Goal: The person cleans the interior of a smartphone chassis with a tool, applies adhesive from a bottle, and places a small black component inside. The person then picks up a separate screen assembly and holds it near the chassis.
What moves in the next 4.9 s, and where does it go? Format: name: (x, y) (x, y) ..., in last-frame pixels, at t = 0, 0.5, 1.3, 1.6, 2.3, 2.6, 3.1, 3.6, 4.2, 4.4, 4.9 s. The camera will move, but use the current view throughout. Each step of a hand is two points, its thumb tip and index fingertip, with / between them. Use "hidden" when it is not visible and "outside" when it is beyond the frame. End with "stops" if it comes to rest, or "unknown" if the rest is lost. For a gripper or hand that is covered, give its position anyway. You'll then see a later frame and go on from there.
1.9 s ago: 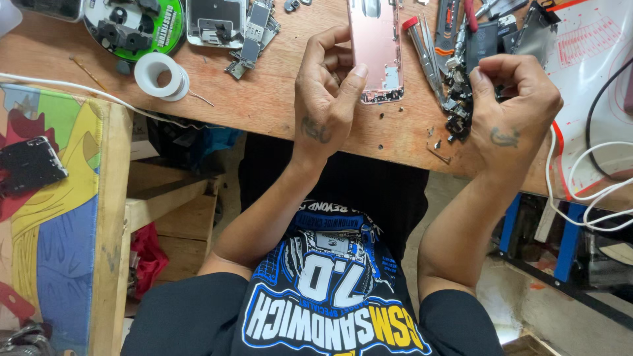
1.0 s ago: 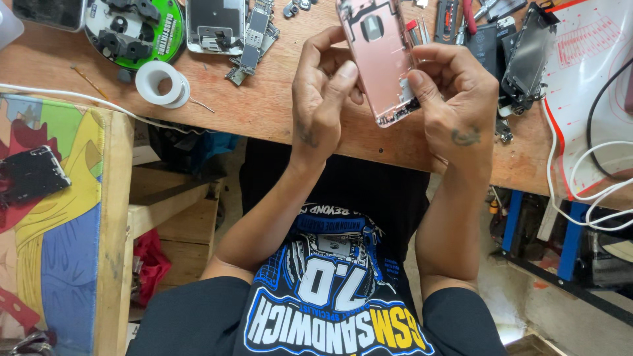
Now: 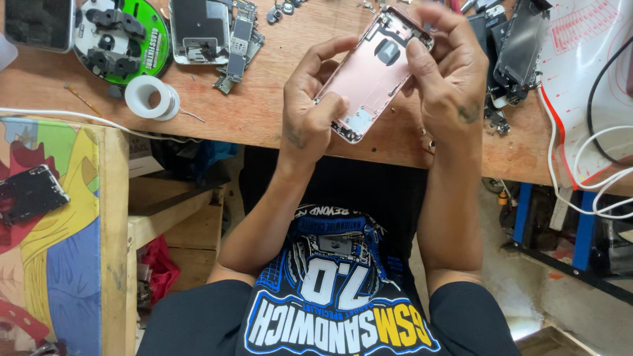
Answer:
rose-gold smartphone chassis: (371, 75) (372, 79) (322, 67) (328, 70) (327, 69) (329, 68) (327, 74) (327, 71) stops
silver precision screwdriver with red cap: hidden hidden (416, 50) (427, 36) (420, 73) (397, 76) (391, 79) (385, 81) (383, 82) (379, 78) (366, 81)
left hand: (338, 103)/(351, 46) (394, 149)/(350, 35) (344, 74)/(304, 30) (328, 71)/(310, 42) (326, 69)/(317, 43) (325, 65)/(319, 43) (324, 69)/(320, 48) (325, 69)/(322, 49) (329, 70)/(323, 50) (331, 68)/(325, 50) (339, 62)/(330, 52)
right hand: (412, 46)/(421, 14) (406, 48)/(419, 40) (396, 62)/(414, 49) (418, 37)/(427, 41) (390, 79)/(428, 76) (371, 78)/(404, 79) (362, 81)/(393, 83) (362, 81)/(392, 82) (361, 80)/(388, 84) (362, 79)/(389, 83) (358, 81)/(371, 84)

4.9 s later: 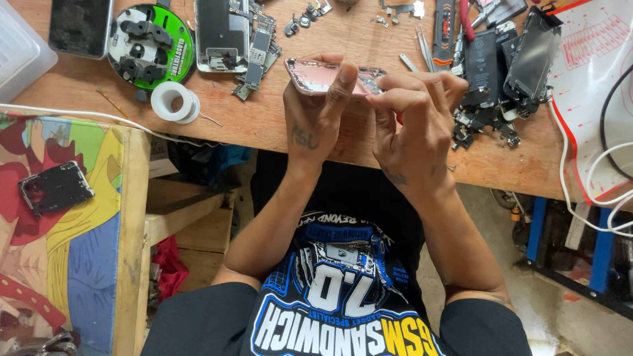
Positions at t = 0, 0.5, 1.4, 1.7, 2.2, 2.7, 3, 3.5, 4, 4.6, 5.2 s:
silver precision screwdriver with red cap: (373, 93) (378, 95) (383, 87) (390, 84) (389, 82) (395, 79) (403, 81) (395, 85) (387, 85) (384, 85) (390, 86)
left hand: (350, 73)/(343, 62) (348, 70)/(347, 68) (341, 69)/(339, 63) (343, 71)/(340, 63) (345, 73)/(339, 63) (341, 73)/(337, 61) (338, 71)/(336, 59) (333, 72)/(334, 60) (337, 72)/(332, 58) stops
right hand: (369, 90)/(381, 93) (365, 88)/(387, 91) (373, 79)/(389, 73) (374, 78)/(400, 73) (378, 83)/(402, 59) (373, 89)/(418, 61) (388, 80)/(419, 68) (383, 86)/(413, 71) (360, 100)/(395, 74) (367, 104)/(403, 70) (368, 93)/(407, 69)

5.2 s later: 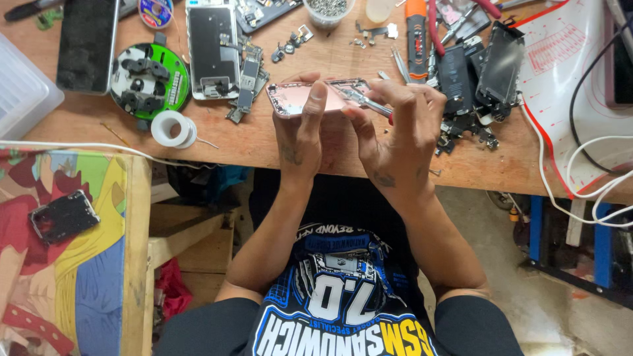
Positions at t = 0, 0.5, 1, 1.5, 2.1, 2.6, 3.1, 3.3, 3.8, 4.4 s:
silver precision screwdriver with red cap: (364, 102) (376, 103) (373, 102) (388, 101) (385, 103) (370, 103) (374, 102) (371, 101) (375, 102) (381, 101)
right hand: (346, 109)/(377, 86) (361, 98)/(384, 85) (364, 106)/(379, 92) (381, 102)/(395, 90) (376, 102)/(389, 92) (362, 97)/(376, 106) (368, 96)/(387, 104) (367, 102)/(380, 109) (363, 98)/(383, 97) (356, 113)/(388, 88)

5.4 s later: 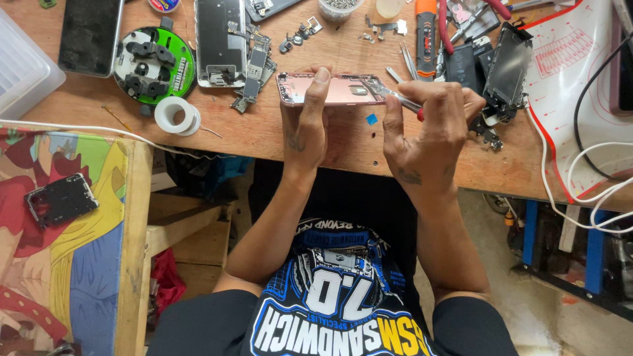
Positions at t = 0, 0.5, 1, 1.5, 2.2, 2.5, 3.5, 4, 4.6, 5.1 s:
rose-gold smartphone chassis: (334, 89) (332, 90) (333, 92) (335, 103) (334, 101) (339, 88) (319, 77) (304, 75) (314, 84) (316, 89)
silver precision screwdriver with red cap: (398, 97) (407, 96) (393, 79) (367, 91) (389, 72) (395, 61) (397, 64) (396, 35) (389, 41) (382, 47)
left hand: (322, 73)/(329, 72) (317, 78)/(324, 68) (318, 80)/(325, 68) (325, 101)/(334, 78) (329, 94)/(331, 74) (346, 92)/(338, 56) (321, 83)/(322, 71) (309, 83)/(301, 78) (315, 88)/(316, 88) (307, 91)/(296, 64)
right hand: (387, 95)/(404, 92) (402, 93)/(417, 97) (389, 81)/(409, 85) (376, 95)/(355, 80) (375, 69)/(378, 71) (384, 61)/(388, 61) (386, 65)/(396, 60) (387, 38)/(401, 50) (373, 11)/(383, 34) (366, 56)/(367, 62)

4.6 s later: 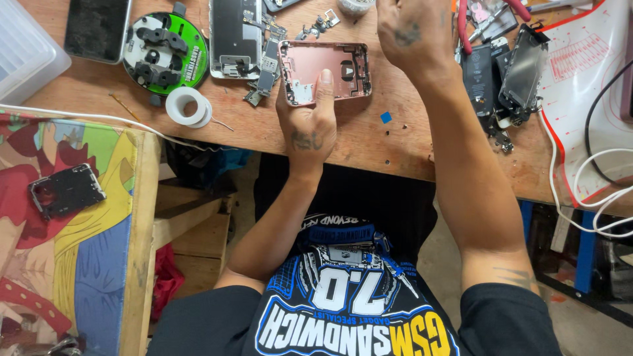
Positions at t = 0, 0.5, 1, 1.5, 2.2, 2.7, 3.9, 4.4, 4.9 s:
rose-gold smartphone chassis: (325, 72) (327, 78) (350, 93) (350, 83) (347, 61) (344, 60) (347, 60) (368, 102) (390, 66)
silver precision screwdriver with red cap: (406, 28) (399, 34) (404, 36) (430, 45) (480, 57) (425, 52) (389, 58) (432, 56) (469, 40)
left hand: (327, 76)/(328, 76) (318, 79)/(306, 50) (376, 122)/(350, 56) (368, 110)/(347, 55) (344, 76)/(343, 72) (344, 72)/(339, 68) (334, 66)/(312, 48) (373, 65)/(365, 19) (364, 107)/(345, 76)
right hand: outside/(399, 20) (382, 44)/(381, 50) (382, 40)/(383, 54) (434, 50)/(425, 39) (480, 70)/(488, 57) (416, 52)/(461, 20) (407, 32)/(403, 44) (403, 55)/(417, 67) (433, 25)/(439, 37)

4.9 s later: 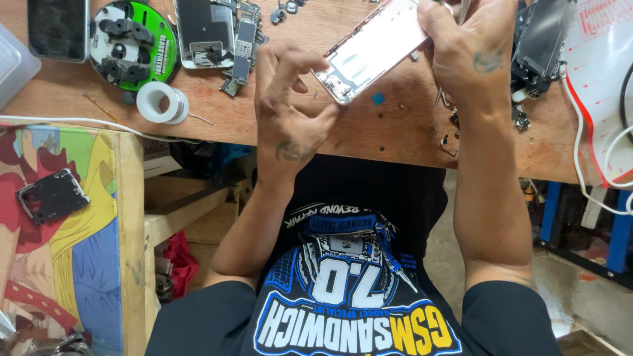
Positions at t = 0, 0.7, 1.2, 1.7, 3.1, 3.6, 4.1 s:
rose-gold smartphone chassis: (376, 47) (378, 70) (368, 75) stops
silver precision screwdriver with red cap: (464, 12) (469, 47) (383, 87) (373, 89) (371, 87) (365, 85) (343, 93)
left hand: (350, 95)/(326, 62) (319, 96)/(327, 83) (318, 100)/(325, 88) (318, 99)/(325, 87) (318, 100)/(326, 89) (318, 101)/(326, 90) (309, 103)/(326, 87)
right hand: outside/(430, 11) (468, 49)/(485, 46) (367, 81)/(383, 80) (363, 83)/(375, 87) (367, 82)/(376, 84) (366, 82)/(375, 84) (343, 89)/(362, 94)

